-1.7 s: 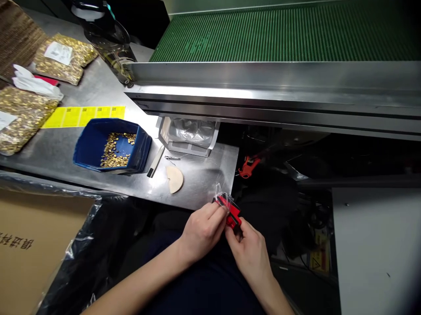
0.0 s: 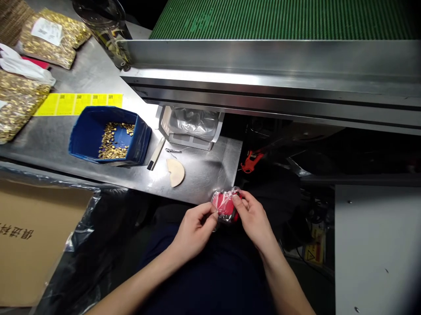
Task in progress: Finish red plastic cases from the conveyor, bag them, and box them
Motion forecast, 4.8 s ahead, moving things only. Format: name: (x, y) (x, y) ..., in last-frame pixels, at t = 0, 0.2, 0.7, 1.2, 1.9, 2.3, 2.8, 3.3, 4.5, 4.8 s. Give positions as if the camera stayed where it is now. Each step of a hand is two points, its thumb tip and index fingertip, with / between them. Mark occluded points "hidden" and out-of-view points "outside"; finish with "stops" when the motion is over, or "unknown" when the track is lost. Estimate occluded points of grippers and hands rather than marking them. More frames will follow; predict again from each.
red plastic case stack: (226, 205) (214, 205) (212, 201) (214, 203) (212, 198) (216, 199) (221, 192) (214, 195) (206, 256) (210, 243)
small clear plastic bag: (224, 204) (213, 202) (213, 201) (214, 202) (214, 196) (216, 197) (212, 191) (212, 195) (203, 255) (210, 245)
left hand: (218, 211)/(215, 223) (203, 198)/(200, 210) (203, 208)/(201, 197) (189, 205)/(195, 193) (199, 210)/(196, 171) (212, 194)/(214, 186) (213, 201)/(217, 194) (209, 207)/(213, 186) (191, 272)/(206, 231) (208, 215)/(221, 225)
right hand: (232, 196)/(231, 194) (226, 198)/(226, 203) (226, 200)/(230, 214) (242, 204)/(237, 200) (228, 209)/(236, 185) (227, 197)/(226, 190) (220, 204)/(218, 197) (219, 198)/(218, 201) (222, 267)/(226, 274) (222, 241)/(223, 246)

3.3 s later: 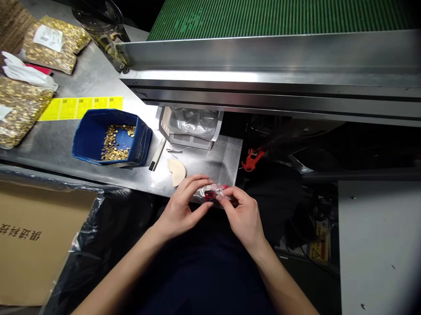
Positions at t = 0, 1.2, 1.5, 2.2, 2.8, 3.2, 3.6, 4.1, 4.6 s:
red plastic case stack: (215, 193) (208, 254) (212, 241) (202, 246) (204, 259) (207, 255) (222, 242) (212, 241) (100, 257)
small clear plastic bag: (213, 193) (205, 252) (212, 243) (200, 249) (202, 256) (205, 252) (220, 239) (214, 237) (112, 255)
left hand: (210, 206)/(213, 185) (194, 270)/(208, 229) (209, 213)/(223, 223) (204, 237)/(208, 210) (209, 226)/(214, 233) (210, 215)/(224, 230) (224, 271)/(227, 227) (217, 259)/(221, 228) (61, 253)/(103, 229)
right hand: (220, 196)/(219, 199) (224, 264)/(229, 271) (223, 238)/(224, 243) (218, 227)/(208, 231) (217, 232)/(219, 234) (226, 237)/(222, 235) (217, 235)/(218, 231) (218, 229)/(212, 230) (211, 227)/(205, 229)

